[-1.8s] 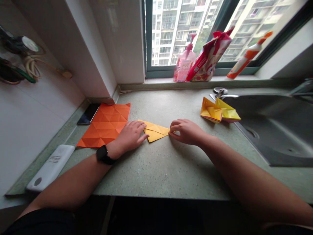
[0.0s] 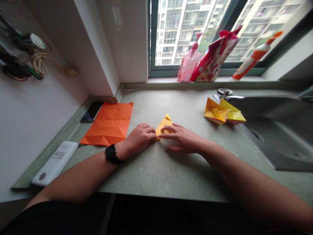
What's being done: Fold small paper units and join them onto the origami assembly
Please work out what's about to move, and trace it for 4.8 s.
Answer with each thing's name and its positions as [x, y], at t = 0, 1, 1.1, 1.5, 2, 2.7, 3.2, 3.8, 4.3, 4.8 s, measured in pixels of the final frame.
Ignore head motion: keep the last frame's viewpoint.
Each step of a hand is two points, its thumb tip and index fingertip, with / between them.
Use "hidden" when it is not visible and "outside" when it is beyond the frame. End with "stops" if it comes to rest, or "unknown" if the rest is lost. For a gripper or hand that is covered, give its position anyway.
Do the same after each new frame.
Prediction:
yellow folded paper unit: [164, 128] [163, 129] [163, 129] [161, 129] [160, 128] [159, 126] [160, 121] [164, 123] [161, 126] [157, 131]
left hand: [156, 139]/[156, 141] [151, 142]/[147, 143] [151, 139]/[150, 139] [152, 139]/[152, 133] [149, 135]/[151, 131] [151, 133]/[149, 133] [153, 135]/[152, 136] [162, 149]/[164, 141] [163, 141]/[157, 117] [154, 134]/[156, 117]
right hand: [166, 148]/[157, 139] [166, 148]/[158, 143] [166, 148]/[158, 142] [164, 149]/[154, 141] [169, 133]/[167, 135] [168, 131]/[167, 130] [163, 132]/[164, 125] [165, 129]/[168, 135] [165, 132]/[167, 137] [161, 136]/[163, 140]

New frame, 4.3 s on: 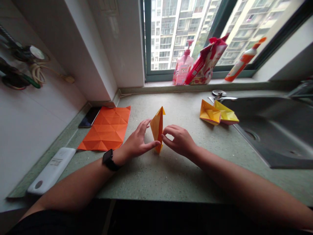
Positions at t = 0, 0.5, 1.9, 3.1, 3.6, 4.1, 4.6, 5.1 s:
yellow folded paper unit: [158, 129] [154, 133] [160, 136] [159, 137] stops
left hand: [160, 144]/[154, 121] [151, 136]/[153, 120] [150, 136]/[157, 130] [159, 146]/[156, 129] [160, 149]/[157, 131] stops
right hand: [161, 135]/[164, 140] [158, 139]/[160, 142] [169, 130]/[163, 129] [162, 142]/[158, 130] [159, 146]/[155, 130] stops

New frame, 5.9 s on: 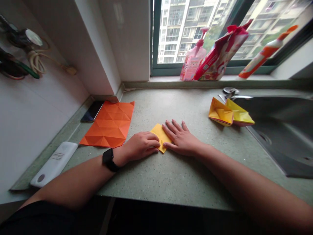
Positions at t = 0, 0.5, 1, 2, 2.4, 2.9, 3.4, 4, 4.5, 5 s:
left hand: [159, 150]/[159, 149] [158, 146]/[159, 147] [158, 144]/[159, 140] [153, 139]/[155, 140] [154, 142]/[155, 142] [155, 140]/[155, 140] [155, 139]/[156, 140] [155, 134]/[154, 131] [158, 138]/[160, 137] [158, 142]/[164, 139]
right hand: [163, 144]/[160, 126] [165, 142]/[161, 124] [167, 139]/[162, 139] [169, 136]/[167, 138] [171, 135]/[172, 138] [166, 140]/[164, 136] [167, 137]/[166, 139] [163, 137]/[160, 135] [163, 135]/[159, 134] [164, 134]/[163, 133]

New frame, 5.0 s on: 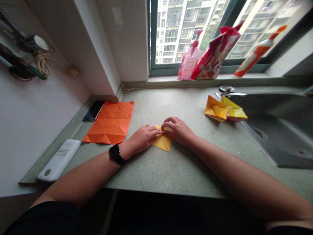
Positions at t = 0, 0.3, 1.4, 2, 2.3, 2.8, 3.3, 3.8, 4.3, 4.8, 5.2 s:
yellow folded paper unit: [162, 138] [162, 138] [162, 138] [161, 138] [160, 137] [162, 136] [161, 138] [169, 117] [163, 129] [156, 130] [157, 129]
left hand: [157, 138]/[163, 136] [157, 139]/[163, 138] [157, 144]/[161, 140] [150, 147]/[147, 148] [150, 137]/[148, 138] [153, 137]/[155, 132] [152, 136]/[154, 131] [153, 133]/[154, 119] [157, 142]/[160, 135] [155, 139]/[151, 133] [156, 143]/[157, 133]
right hand: [163, 131]/[161, 130] [168, 131]/[166, 126] [164, 133]/[162, 130] [164, 133]/[162, 131] [165, 132]/[162, 131] [166, 130]/[164, 128] [166, 131]/[165, 127] [172, 123]/[169, 124] [172, 124]/[166, 124] [167, 141]/[161, 138] [165, 139]/[160, 138]

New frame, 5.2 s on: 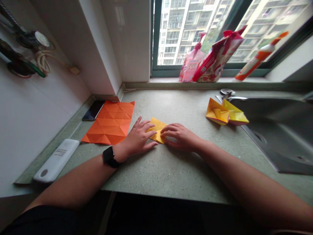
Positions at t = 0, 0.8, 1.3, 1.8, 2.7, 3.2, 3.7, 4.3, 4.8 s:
left hand: [156, 145]/[157, 135] [156, 137]/[158, 137] [154, 136]/[155, 136] [155, 137]/[153, 138] [157, 137]/[159, 135] [157, 136]/[158, 136] [152, 136]/[160, 136] [145, 136]/[156, 132] [156, 150]/[164, 140]
right hand: [166, 141]/[160, 140] [165, 137]/[161, 137] [166, 137]/[163, 138] [164, 135]/[167, 138] [162, 133]/[161, 133] [163, 137]/[161, 131] [167, 139]/[162, 132] stops

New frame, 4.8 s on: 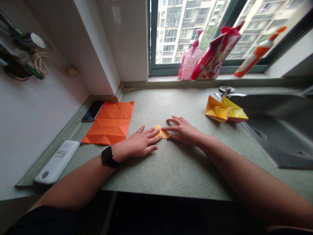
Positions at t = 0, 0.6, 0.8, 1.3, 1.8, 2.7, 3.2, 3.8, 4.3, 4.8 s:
yellow folded paper unit: [158, 133] [158, 133] [159, 131] [158, 125] [158, 128] [159, 128] [159, 135] stops
left hand: [157, 149]/[164, 139] [157, 139]/[158, 134] [156, 136]/[156, 134] [153, 129]/[157, 125] [150, 127]/[155, 120] [152, 126]/[151, 125] [156, 135]/[158, 131] [159, 141]/[161, 135] [159, 143]/[161, 135] [159, 144]/[159, 130]
right hand: [167, 137]/[162, 130] [166, 138]/[161, 132] [165, 135]/[160, 127] [160, 132]/[162, 124] [162, 128]/[162, 124] [166, 123]/[162, 126] [163, 132]/[160, 131] [162, 139]/[157, 134] [162, 142]/[157, 134] [162, 142]/[157, 131]

